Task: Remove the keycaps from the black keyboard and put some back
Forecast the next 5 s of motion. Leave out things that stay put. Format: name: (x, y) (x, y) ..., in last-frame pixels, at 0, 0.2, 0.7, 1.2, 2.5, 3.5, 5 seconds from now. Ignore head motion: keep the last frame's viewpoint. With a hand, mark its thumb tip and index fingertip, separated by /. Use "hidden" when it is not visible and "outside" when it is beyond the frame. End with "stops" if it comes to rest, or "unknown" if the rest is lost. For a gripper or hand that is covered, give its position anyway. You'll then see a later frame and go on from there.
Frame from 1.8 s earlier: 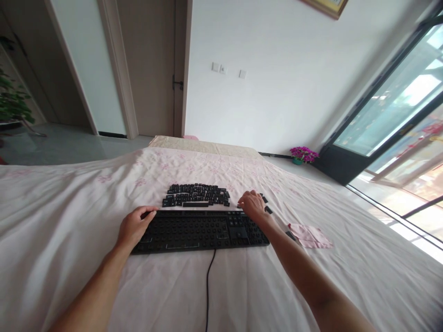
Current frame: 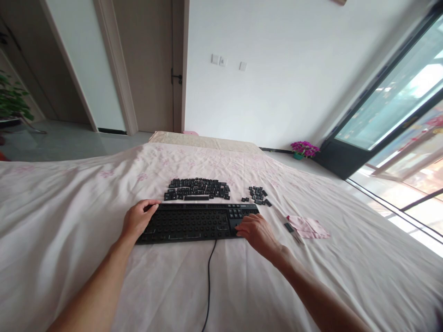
black arrow keycap: (243, 199) (243, 199) (243, 199) (243, 199) (244, 199) (234, 227) (237, 231)
right hand: (237, 231)/(237, 233) (237, 230)/(238, 235) (238, 232)/(240, 238) (244, 242)/(233, 238) (246, 198)/(244, 199) (235, 224)/(234, 225) (248, 221)/(236, 221)

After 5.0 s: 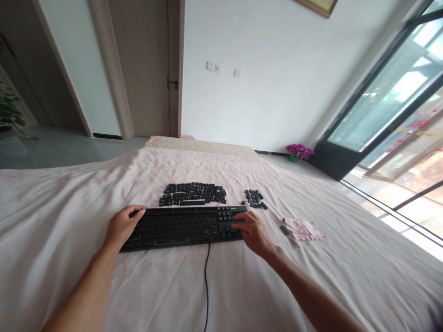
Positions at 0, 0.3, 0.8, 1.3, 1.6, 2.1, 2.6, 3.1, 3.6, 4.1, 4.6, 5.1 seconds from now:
black arrow keycap: (243, 203) (243, 203) (243, 202) (239, 212) (236, 233) (235, 234) stops
right hand: (244, 224)/(232, 224) (247, 201)/(243, 201) (244, 201)/(242, 203) (242, 213)/(239, 211) (236, 234)/(234, 235) (234, 234)/(233, 239) (240, 237)/(231, 239) (247, 230)/(235, 231) (254, 189)/(251, 189) (250, 189)/(248, 190) (247, 189)/(246, 189) (246, 191)/(246, 190)

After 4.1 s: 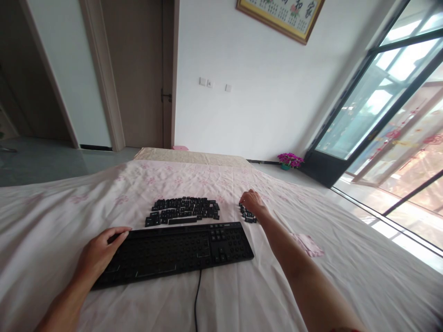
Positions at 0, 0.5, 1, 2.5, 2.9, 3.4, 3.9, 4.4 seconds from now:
black numpad keycap: (241, 204) (240, 204) (240, 204) (228, 229) stops
right hand: (244, 202)/(241, 203) (240, 203)/(240, 202) (240, 204)/(239, 203) (229, 230)/(228, 231) (233, 238)/(225, 233) (240, 223)/(231, 220) (247, 202)/(245, 201) (245, 202)/(245, 203)

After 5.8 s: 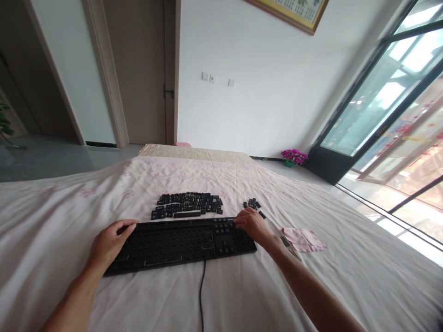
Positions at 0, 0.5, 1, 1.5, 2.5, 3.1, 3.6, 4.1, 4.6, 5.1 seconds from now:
black numpad keycap: (251, 200) (251, 200) (251, 200) (251, 200) (251, 198) (242, 208) (241, 221) stops
right hand: (236, 224)/(233, 224) (237, 225)/(232, 226) (249, 238)/(231, 224) (258, 200)/(251, 200) (252, 199)/(251, 198) (243, 207)/(241, 206) (240, 224)/(239, 225) (241, 225)/(240, 228) (246, 234)/(235, 224) (261, 199)/(255, 198)

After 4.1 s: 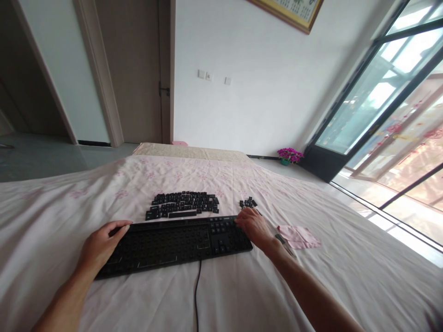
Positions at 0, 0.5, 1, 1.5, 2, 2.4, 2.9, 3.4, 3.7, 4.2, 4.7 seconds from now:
black numpad keycap: (251, 198) (251, 198) (251, 198) (251, 197) (250, 198) (242, 202) (242, 220) stops
right hand: (237, 224)/(236, 226) (242, 233)/(231, 223) (257, 197)/(251, 196) (252, 197)/(251, 197) (251, 197)/(251, 197) (246, 204)/(243, 203) (241, 222)/(240, 223) (242, 221)/(243, 227) (250, 230)/(238, 224) (252, 219)/(240, 215) (243, 197)/(244, 198)

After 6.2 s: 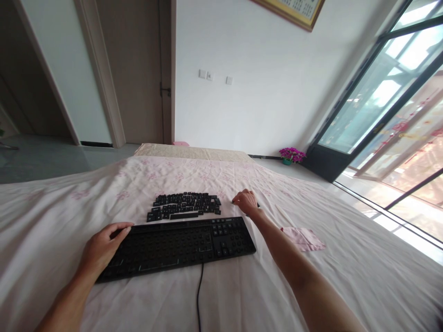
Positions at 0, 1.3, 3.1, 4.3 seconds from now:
black numpad keycap: (234, 203) (232, 229) stops
black numpad keycap: (249, 203) (249, 203) (249, 203) (235, 203)
right hand: (235, 203)/(233, 201) (234, 231)/(230, 231) (253, 198)/(251, 198) (235, 203)/(234, 203)

